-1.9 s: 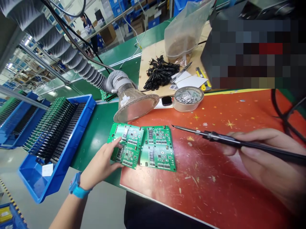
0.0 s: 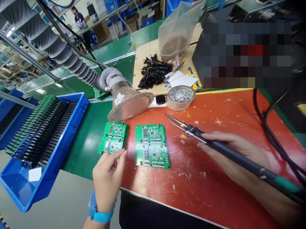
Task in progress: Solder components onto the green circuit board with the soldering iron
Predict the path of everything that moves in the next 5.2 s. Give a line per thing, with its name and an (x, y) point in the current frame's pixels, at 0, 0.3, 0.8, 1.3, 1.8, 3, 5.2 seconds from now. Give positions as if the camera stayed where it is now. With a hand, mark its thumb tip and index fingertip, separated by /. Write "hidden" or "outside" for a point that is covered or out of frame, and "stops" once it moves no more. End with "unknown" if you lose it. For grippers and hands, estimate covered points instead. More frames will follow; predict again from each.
black soldering iron: (219, 147) (223, 140) (220, 140) (220, 142) (225, 143) (223, 144) hidden
thin solder wire: (132, 146) (135, 142) (138, 141) (139, 142) (141, 147) (145, 148) (145, 156)
left hand: (124, 156)/(125, 151) (128, 150)/(128, 148) (131, 148)/(132, 146) (132, 149)/(133, 148) (132, 156)/(133, 153) (137, 155)/(138, 153) (137, 166)/(139, 161)
right hand: (200, 145)/(200, 136) (204, 138)/(202, 133) (200, 138)/(200, 134) (202, 141)/(200, 136) (208, 142)/(208, 139) (206, 147)/(209, 141) unknown

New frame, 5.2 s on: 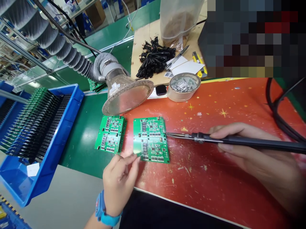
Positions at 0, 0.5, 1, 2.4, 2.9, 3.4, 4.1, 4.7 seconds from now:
black soldering iron: hidden hidden (232, 141) (236, 144) (233, 148) (234, 149) stops
thin solder wire: (143, 151) (136, 156) (144, 161) (150, 162) (152, 162) (153, 166) (155, 168) (151, 160)
left hand: (135, 162)/(137, 156) (124, 169)/(127, 160) (133, 173)/(138, 164) (139, 174)/(144, 166) (139, 173)/(146, 166) (141, 175)/(147, 168) (145, 175)/(151, 168) (140, 171)/(145, 162)

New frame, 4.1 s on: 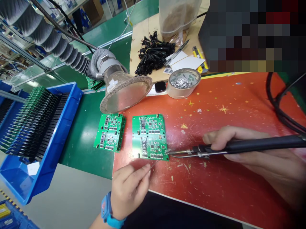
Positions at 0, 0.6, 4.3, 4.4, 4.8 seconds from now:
black soldering iron: (234, 147) (235, 147) (228, 128) stops
thin solder wire: (154, 165) (150, 157) (149, 127) (152, 132) (154, 134)
left hand: (144, 173)/(150, 166) (139, 169)/(144, 160) (142, 137)/(147, 127) (146, 142)/(149, 134) (148, 144)/(151, 137)
right hand: (219, 146)/(217, 151) (223, 147)/(220, 152) (208, 127)/(203, 122) (206, 128)/(201, 123) (203, 130)/(199, 125)

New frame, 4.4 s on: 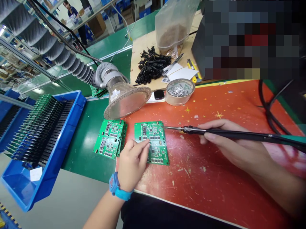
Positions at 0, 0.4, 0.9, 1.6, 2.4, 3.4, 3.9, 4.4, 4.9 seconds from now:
black soldering iron: (222, 134) (221, 134) (226, 134) (226, 136) (225, 136) (229, 135) (225, 134) (229, 134) (226, 139)
thin solder wire: (153, 137) (155, 139) (156, 140) (157, 139) (161, 138) (158, 147) (157, 147) (159, 151) (161, 151)
left hand: (147, 146)/(150, 139) (150, 149)/(152, 142) (150, 148)/(153, 142) (152, 148)/(154, 142) (155, 145)/(157, 140) (150, 156)/(154, 148) (151, 157)/(154, 150) (152, 159)/(156, 153) (154, 159)/(157, 153)
right hand: (203, 134)/(199, 128) (200, 135)/(196, 130) (205, 134)/(202, 129) (206, 138)/(203, 134) (204, 138)/(201, 134) (212, 139)/(210, 133) (204, 137)/(203, 132) (213, 138)/(211, 134) (212, 143)/(208, 144)

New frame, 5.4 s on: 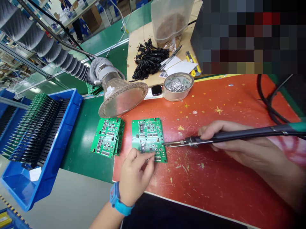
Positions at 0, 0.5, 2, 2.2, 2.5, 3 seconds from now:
black soldering iron: (226, 136) (227, 135) (225, 143) stops
thin solder wire: (158, 151) (158, 148) (162, 157) (162, 157) (162, 158) (159, 158)
left hand: (151, 158)/(155, 152) (152, 156)/(155, 149) (157, 164)/(159, 160) (158, 164)/(159, 160) (158, 165)/(160, 161) (154, 162)/(155, 162)
right hand: (209, 140)/(207, 141) (208, 139)/(208, 139) (212, 143)/(208, 150) (216, 137)/(212, 150) (210, 145)/(207, 149) (213, 144)/(211, 150)

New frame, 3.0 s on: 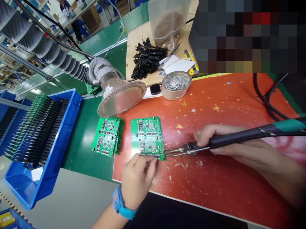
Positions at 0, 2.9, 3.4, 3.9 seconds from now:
black soldering iron: (223, 141) (227, 136) (225, 133) (221, 134)
green circuit board: (147, 138) (147, 138) (144, 141) (108, 138)
thin solder wire: (158, 156) (143, 155) (141, 158) (101, 151)
left hand: (153, 161)/(154, 160) (148, 160)/(141, 162) (139, 160)/(135, 166) (105, 157)/(93, 161)
right hand: (210, 141)/(207, 147) (213, 137)/(214, 144) (209, 128)/(212, 141) (211, 123)/(211, 144)

